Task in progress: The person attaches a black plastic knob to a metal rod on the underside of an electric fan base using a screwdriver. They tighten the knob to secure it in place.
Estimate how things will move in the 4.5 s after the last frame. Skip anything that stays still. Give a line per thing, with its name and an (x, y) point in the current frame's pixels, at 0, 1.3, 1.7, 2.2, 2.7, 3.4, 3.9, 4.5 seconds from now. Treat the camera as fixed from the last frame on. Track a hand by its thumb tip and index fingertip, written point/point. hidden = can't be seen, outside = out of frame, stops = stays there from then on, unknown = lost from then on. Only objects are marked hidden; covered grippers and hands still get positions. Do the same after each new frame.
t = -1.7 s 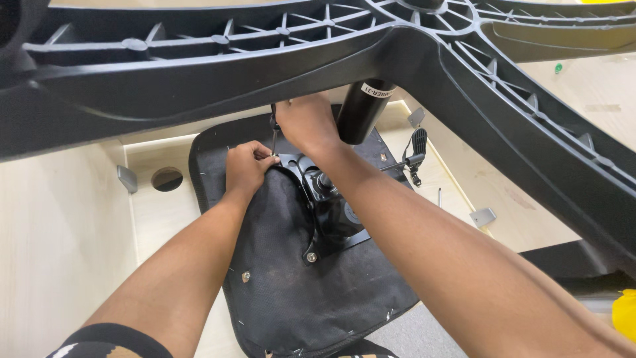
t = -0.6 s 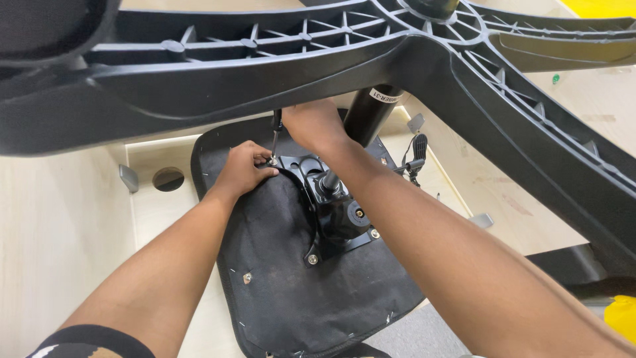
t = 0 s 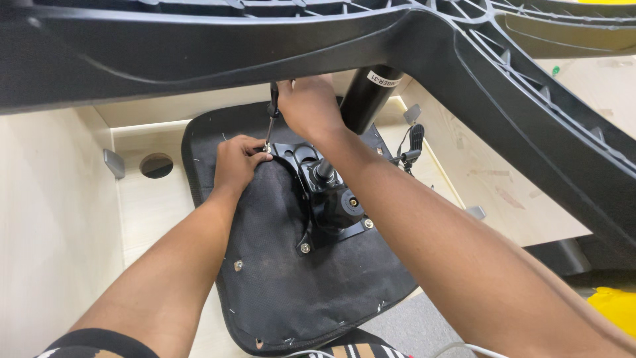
left hand: (270, 156)/(266, 139) (254, 135)/(257, 114) (278, 111)/(268, 99) (278, 113)/(268, 93) (276, 121)/(269, 96) (276, 117)/(259, 97) (273, 111)/(260, 90) (282, 108)/(266, 79)
right hand: (279, 74)/(285, 79) (270, 75)/(277, 67) (270, 81)/(276, 76) (265, 84)/(278, 74) (265, 88)/(272, 69) (259, 95)/(266, 82) (265, 96)/(259, 73) (261, 88)/(259, 67)

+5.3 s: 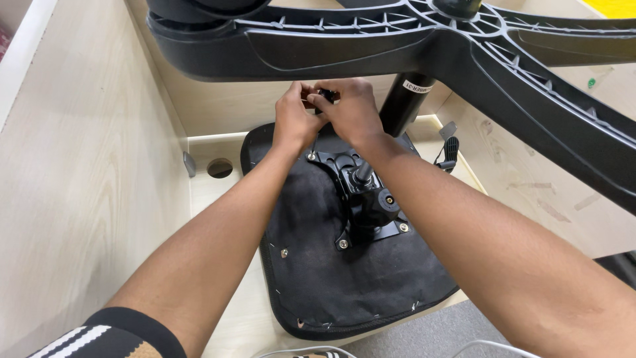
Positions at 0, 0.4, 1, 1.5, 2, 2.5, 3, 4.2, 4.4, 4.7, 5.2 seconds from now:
left hand: (333, 107)/(315, 91) (329, 103)/(310, 87) (327, 100)/(310, 85) (326, 107)/(312, 94) (326, 102)/(315, 85) (329, 106)/(330, 88) (325, 106)/(328, 87) (324, 114)/(320, 87) (324, 110)/(312, 90) (323, 109)/(317, 90) (324, 116)/(316, 93)
right hand: (312, 97)/(316, 83) (321, 94)/(310, 83) (320, 92)/(317, 77) (321, 107)/(321, 79) (327, 85)/(328, 80) (319, 87)/(325, 76) (312, 102)/(321, 86) (319, 100)/(325, 90) (319, 98)/(318, 85) (313, 100)/(323, 91) (317, 107)/(319, 92)

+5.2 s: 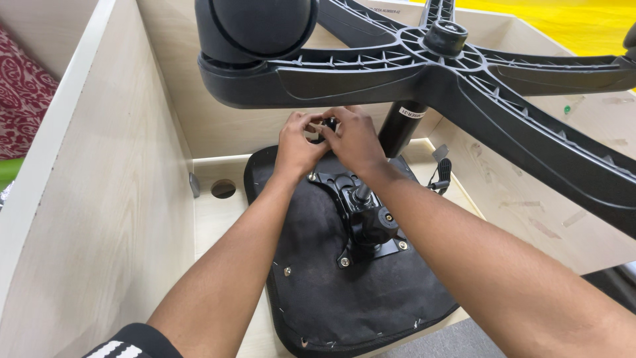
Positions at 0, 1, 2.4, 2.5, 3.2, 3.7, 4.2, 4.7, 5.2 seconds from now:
right hand: (323, 130)/(325, 117) (325, 123)/(322, 106) (317, 125)/(326, 113) (319, 125)/(327, 115) (331, 120)/(332, 114) (326, 120)/(334, 116) (321, 128)/(335, 118) (316, 127)/(326, 121) (321, 122)/(326, 109)

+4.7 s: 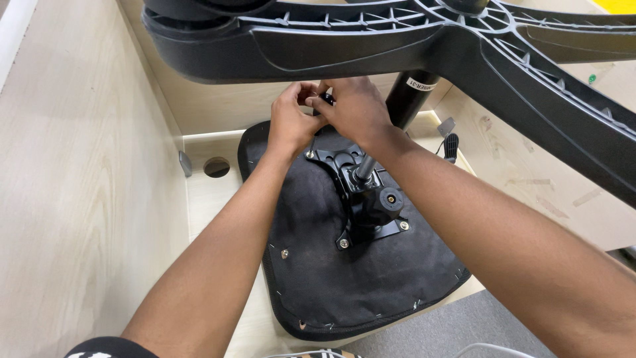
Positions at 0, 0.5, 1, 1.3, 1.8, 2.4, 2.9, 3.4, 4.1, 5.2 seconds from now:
left hand: (331, 112)/(319, 90) (328, 106)/(315, 88) (323, 108)/(319, 77) (324, 112)/(319, 91) (320, 114)/(310, 92) (316, 111)/(313, 91) (315, 107)/(314, 92) (325, 118)/(320, 97) (321, 113)/(312, 90) (326, 106)/(317, 81)
right hand: (310, 103)/(321, 96) (315, 97)/(321, 82) (325, 102)/(316, 90) (309, 104)/(323, 92) (310, 99)/(317, 88) (316, 106)/(303, 82) (313, 96)/(323, 83) (307, 100)/(325, 94) (310, 95)/(317, 89) (322, 97)/(325, 89)

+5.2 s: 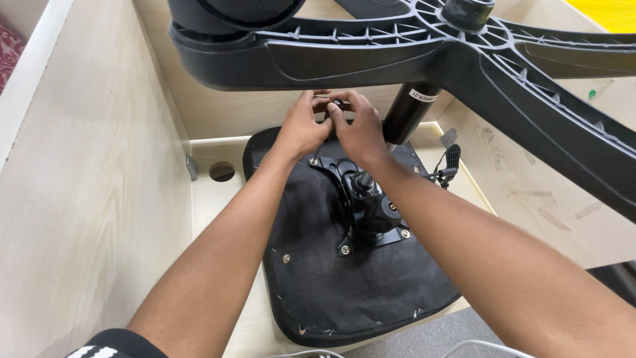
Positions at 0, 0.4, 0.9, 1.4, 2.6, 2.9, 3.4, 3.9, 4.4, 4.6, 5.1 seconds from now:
left hand: (334, 114)/(326, 89) (327, 122)/(316, 90) (331, 117)/(321, 92) (333, 121)/(321, 91) (333, 122)/(333, 102) (337, 133)/(323, 114) (335, 132)/(324, 111) (330, 125)/(324, 104) (330, 124)/(327, 105) (332, 125)/(323, 102) (332, 125)/(326, 96)
right hand: (330, 105)/(334, 97) (325, 100)/(334, 89) (327, 106)/(337, 93) (325, 105)/(342, 98) (333, 108)/(326, 96) (323, 114)/(338, 104) (320, 116)/(333, 106) (321, 116)/(329, 102) (326, 109)/(327, 100) (322, 114)/(329, 105) (325, 109)/(329, 95)

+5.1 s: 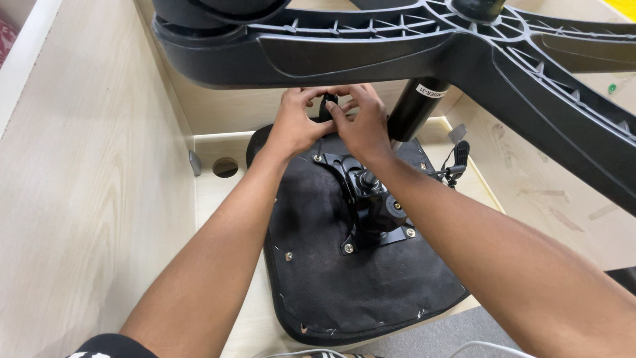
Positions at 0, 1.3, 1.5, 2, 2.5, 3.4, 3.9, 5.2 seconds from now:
left hand: (335, 121)/(329, 91) (333, 122)/(335, 98) (326, 112)/(326, 87) (337, 120)/(330, 95) (339, 129)/(331, 102) (336, 120)/(331, 100) (340, 125)/(329, 108) (338, 121)/(322, 111)

